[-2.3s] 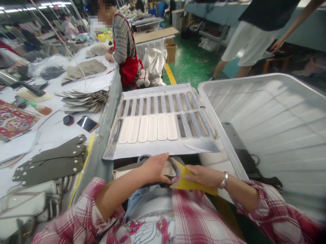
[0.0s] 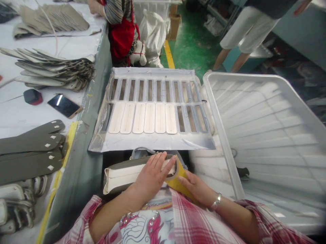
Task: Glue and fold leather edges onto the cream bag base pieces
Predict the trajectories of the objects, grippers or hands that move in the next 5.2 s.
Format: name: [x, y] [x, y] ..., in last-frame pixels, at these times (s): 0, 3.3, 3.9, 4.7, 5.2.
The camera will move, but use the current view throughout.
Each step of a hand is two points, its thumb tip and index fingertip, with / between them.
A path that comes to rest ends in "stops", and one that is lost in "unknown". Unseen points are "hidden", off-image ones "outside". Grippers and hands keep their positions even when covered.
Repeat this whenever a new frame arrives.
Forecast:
yellow plastic scraper tool: [178, 182] [106, 161] [119, 160] [135, 226] [103, 234]
olive leather bag with cream base: [132, 176] [145, 172] [138, 175] [136, 182] [138, 184]
left hand: [163, 171]/[175, 158] [97, 179]/[116, 172] [100, 174]/[113, 165] [84, 184]/[106, 169] [75, 184]/[103, 171]
right hand: [177, 177]/[175, 175] [83, 177]/[101, 167] [99, 169]/[112, 167] [122, 214]/[132, 211] [96, 220]/[100, 231]

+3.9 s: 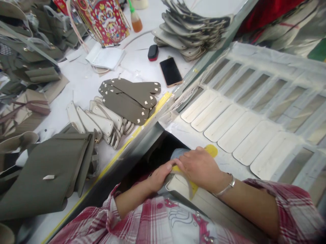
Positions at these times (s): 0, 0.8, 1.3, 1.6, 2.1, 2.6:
yellow plastic scraper tool: [196, 169] outside [151, 220] [151, 205] [162, 200] [168, 204]
olive leather bag with cream base: [209, 207] [208, 219] [207, 221] [207, 224] [220, 219] [226, 221]
left hand: [169, 164]/[178, 160] [161, 167]/[178, 165] [153, 159]/[176, 165] [156, 166]/[177, 166] [171, 164]/[183, 166] [179, 168]/[185, 167]
right hand: [175, 161]/[182, 165] outside [154, 206]/[149, 212] [153, 203]/[149, 198] [164, 198]/[155, 202] [169, 202]/[161, 206]

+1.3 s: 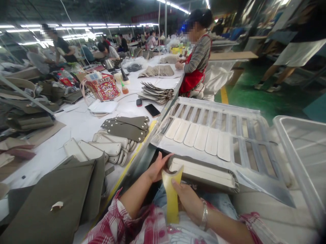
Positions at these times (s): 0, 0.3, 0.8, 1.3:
yellow plastic scraper tool: [172, 193] [169, 182] [174, 178] [179, 176]
olive leather bag with cream base: [203, 174] [202, 171] [207, 168] [210, 168]
left hand: [160, 152]/[175, 154] [164, 152]/[176, 153] [172, 150]/[179, 153] [177, 151]/[180, 154]
right hand: [171, 179]/[168, 191] [170, 175]/[165, 183] [175, 173]/[170, 184] [179, 171]/[176, 183]

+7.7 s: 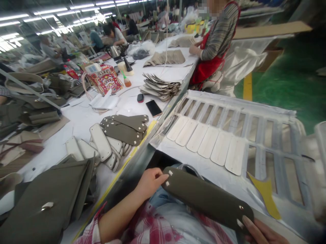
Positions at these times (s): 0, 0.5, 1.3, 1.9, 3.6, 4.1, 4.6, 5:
olive leather base panel with studs: [208, 199] [196, 192] [203, 196] [203, 196] [201, 196] [197, 192] [197, 193] [193, 191]

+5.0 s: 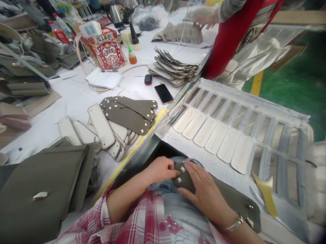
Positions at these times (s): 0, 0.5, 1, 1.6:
left hand: [180, 175]/[171, 176] [180, 173]/[169, 170] [179, 173]/[177, 167] [208, 210]/[216, 180]
right hand: [181, 187]/[184, 165] [181, 187]/[185, 165] [188, 192]/[190, 168] [215, 209]/[217, 181]

